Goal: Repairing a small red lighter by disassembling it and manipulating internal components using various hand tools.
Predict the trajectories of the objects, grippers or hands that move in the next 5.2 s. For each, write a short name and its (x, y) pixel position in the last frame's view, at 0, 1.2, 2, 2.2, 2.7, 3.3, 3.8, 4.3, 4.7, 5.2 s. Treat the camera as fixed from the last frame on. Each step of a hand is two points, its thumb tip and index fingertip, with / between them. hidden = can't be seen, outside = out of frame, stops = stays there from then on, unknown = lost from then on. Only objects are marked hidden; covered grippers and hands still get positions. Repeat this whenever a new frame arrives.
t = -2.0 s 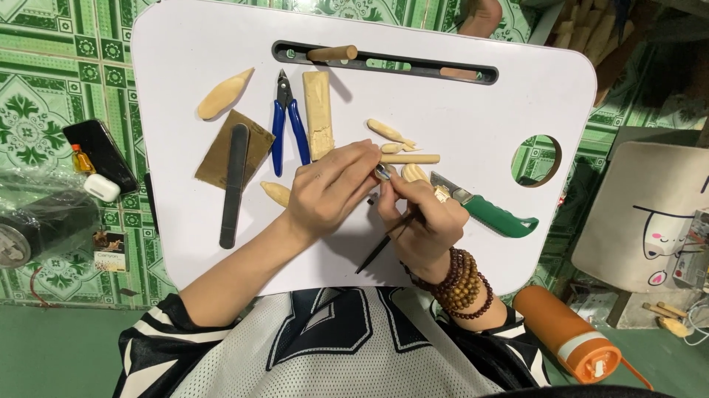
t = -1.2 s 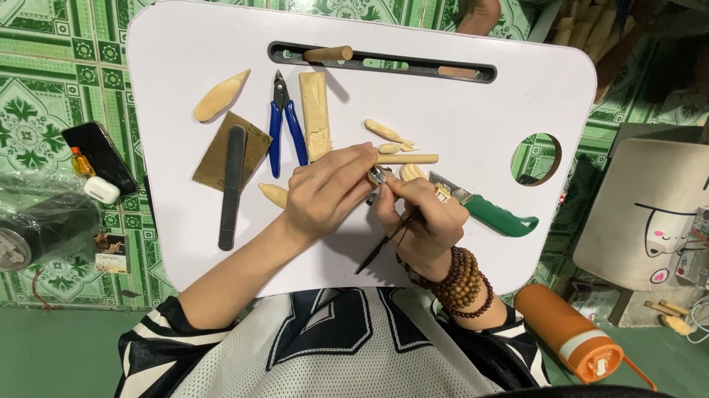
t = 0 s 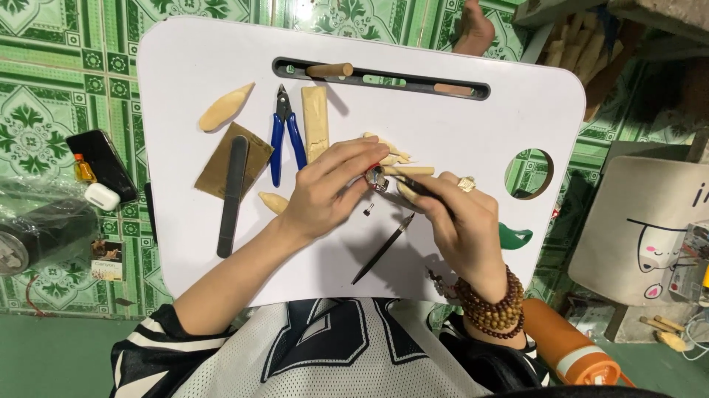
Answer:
red lighter body: (374, 177) (378, 178) (381, 185) (381, 185) (385, 190) (389, 196) (389, 198) (386, 195) stops
black tweezers: (419, 188) (426, 207) (420, 219) (423, 220) (444, 225) (442, 215) (440, 214) (436, 219) (437, 213) (439, 206)
left hand: (380, 174)/(388, 150) (385, 180)/(394, 167) (385, 179)/(392, 166) (386, 181)/(391, 169) (391, 192)/(400, 175) (388, 200)/(407, 175) (388, 199)/(407, 178) (390, 200)/(406, 179) (388, 198)/(401, 177) (387, 198)/(399, 175)
right hand: (417, 192)/(408, 182) (418, 199)/(411, 201) (416, 212)/(411, 213) (419, 215)/(415, 214) (433, 224)/(429, 215) (435, 213)/(429, 215) (433, 208)/(426, 214) (425, 211)/(420, 212) (428, 210)/(422, 211) (426, 204)/(421, 207)

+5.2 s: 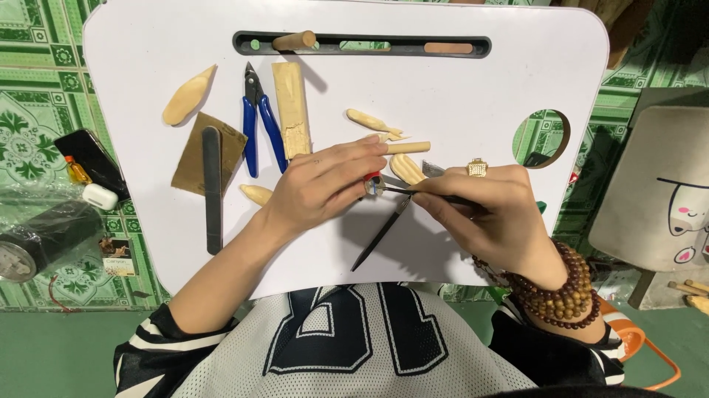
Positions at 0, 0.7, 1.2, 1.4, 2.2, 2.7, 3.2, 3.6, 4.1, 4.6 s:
red lighter body: (371, 182) (372, 186) (375, 186) (374, 186) (373, 188) (374, 188) (375, 188) (371, 179) (333, 197) (330, 207)
black tweezers: (432, 196) (438, 202) (441, 206) (437, 206) (436, 206) (435, 203) (438, 209) (477, 188) (423, 156) (429, 143)
left hand: (375, 189)/(389, 162) (376, 191)/(386, 168) (379, 189)/(390, 167) (378, 185)/(390, 167) (377, 190)/(388, 167) (376, 192)/(389, 169) (377, 189)/(386, 166) (377, 186)/(384, 157) (328, 199)/(340, 181) (331, 208)/(333, 191)
right hand: (417, 195)/(412, 198) (412, 197)/(406, 198) (427, 199)/(417, 201) (424, 199)/(413, 203) (422, 198)/(412, 205) (417, 196)/(411, 201) (428, 211)/(425, 197) (462, 185)/(461, 165) (427, 152)/(434, 144) (356, 199)/(355, 195)

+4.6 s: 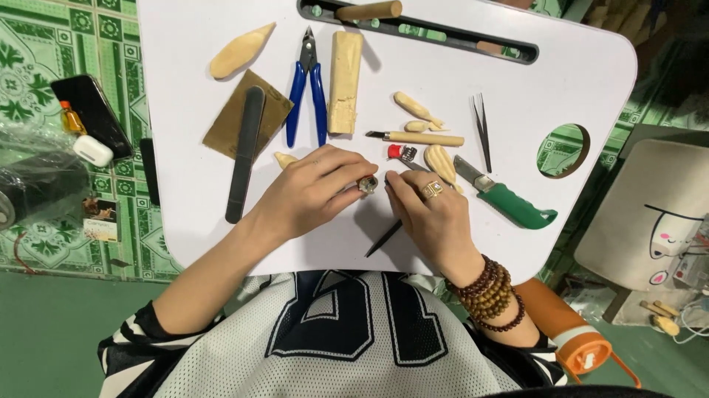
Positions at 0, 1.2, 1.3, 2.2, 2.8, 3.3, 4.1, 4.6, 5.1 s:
red lighter body: (366, 185) (374, 181) (369, 176) (371, 180) (374, 188) (384, 191) stops
left hand: (365, 186)/(373, 169) (370, 196)/(374, 188) (367, 195)/(373, 188) (365, 193)/(370, 189) (372, 192)/(379, 176) (382, 191)/(395, 175) stops
right hand: (390, 181)/(389, 177) (362, 187)/(376, 165) (363, 184)/(373, 167) (380, 185)/(381, 172) (405, 204)/(411, 183) (410, 196)/(414, 180) (402, 201)/(406, 192) (399, 197)/(397, 190) (401, 195)/(397, 194)

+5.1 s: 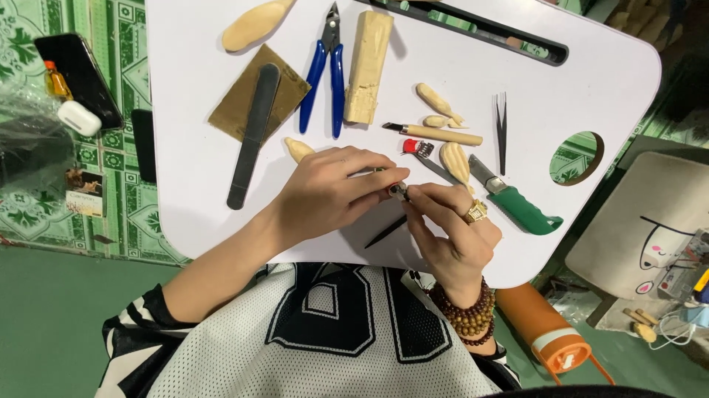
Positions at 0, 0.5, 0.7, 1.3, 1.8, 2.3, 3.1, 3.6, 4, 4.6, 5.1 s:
red lighter body: (397, 190) (395, 190) (395, 191) (394, 193) (396, 194) (394, 193) (407, 226) (415, 234) (411, 248) (407, 245) (425, 227)
small dark spark wheel: (407, 196) (409, 197) (410, 199) (408, 200) (412, 204) (410, 206) (428, 239) (436, 245) (425, 261) (422, 257) (433, 229)
left hand: (392, 189)/(402, 178) (389, 189)/(401, 175) (387, 191)/(401, 178) (390, 191)/(402, 182) (390, 192)/(401, 183) (390, 196)/(403, 186) (393, 228)/(420, 210) (397, 239)/(429, 216) (406, 251)/(430, 233) (410, 254)/(430, 241) (399, 161)/(411, 145)
right hand: (409, 196)/(407, 195) (412, 202)/(415, 199) (412, 204)/(415, 199) (411, 203)/(411, 201) (413, 206)/(416, 207) (411, 206)/(414, 207) (421, 250)/(439, 236) (435, 259)/(447, 249) (420, 262)/(432, 201) (427, 272)/(395, 204) (449, 236)/(408, 208)

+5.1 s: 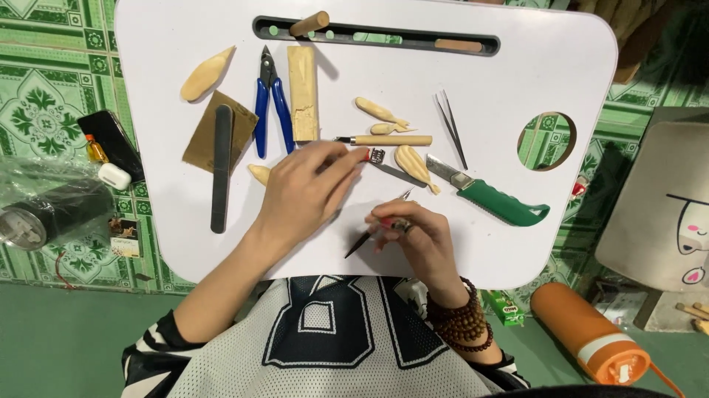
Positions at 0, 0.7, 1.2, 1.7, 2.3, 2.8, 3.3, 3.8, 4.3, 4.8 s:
red lighter body: (393, 226) (398, 213) (398, 220) (393, 238) (368, 254) (309, 208) (299, 203) (285, 185) (458, 329) hidden
small dark spark wheel: (401, 227) (388, 206) (388, 214) (384, 231) (371, 251) (314, 201) (315, 197) (345, 207) (416, 230) hidden
red lighter gas lever: (366, 155) (364, 196) (366, 222) (352, 245) (368, 245) (312, 203) (315, 196) (322, 168) (516, 240) (593, 218)
metal lighter hood: (377, 156) (377, 156) (377, 156) (377, 156) (377, 156) (377, 156) (385, 160) (396, 165) (536, 182) (683, 178)
left hand: (356, 168)/(364, 152) (361, 201)/(368, 189) (361, 236)/(371, 213) (343, 263)/(352, 243) (340, 270)/(342, 261) (316, 220)/(306, 198) (311, 211)/(297, 176) (294, 186)/(321, 152) unknown
right hand: (413, 230)/(379, 211) (404, 221)/(383, 203) (401, 232)/(385, 203) (390, 254)/(378, 215) (383, 257)/(371, 220) (362, 198)/(373, 173) (358, 151)/(371, 149) (383, 185)/(403, 152) (505, 221)/(589, 162) unknown

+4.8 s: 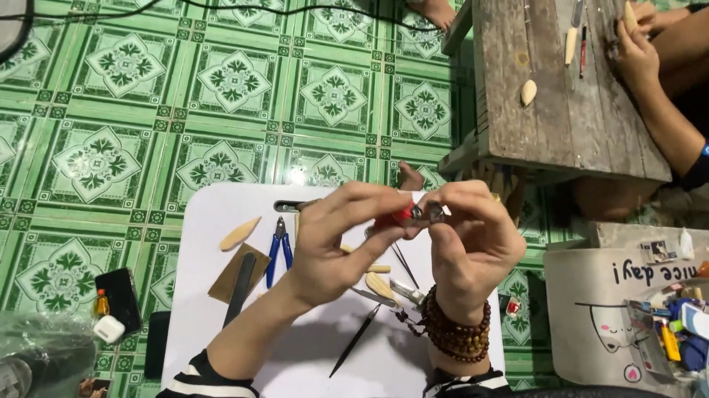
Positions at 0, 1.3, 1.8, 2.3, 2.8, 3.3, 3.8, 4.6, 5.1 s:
red lighter body: (397, 219) (411, 234) (409, 237) (409, 238) (392, 233) (375, 228) (358, 215) (364, 248) (369, 263)
red lighter gas lever: (404, 213) hidden hidden hidden hidden (380, 213) (359, 198) (379, 221) (396, 241)
metal lighter hood: (434, 211) (427, 237) (424, 239) (422, 242) (403, 234) (381, 225) (361, 211) (375, 235) (386, 252)
left hand: (406, 229)/(409, 198) (399, 248)/(419, 230) (397, 252)/(416, 234) (394, 252)/(414, 236) (400, 254)/(414, 233) (366, 223)/(393, 189) (355, 212)/(385, 187) (364, 227)/(396, 204) (376, 242)/(416, 193)
right hand: (436, 223)/(449, 195) (420, 252)/(424, 221) (417, 256)/(422, 224) (417, 251)/(422, 219) (411, 252)/(419, 238) (401, 230)/(417, 193) (397, 235)/(395, 217) (407, 240)/(398, 229) (392, 262)/(386, 235)

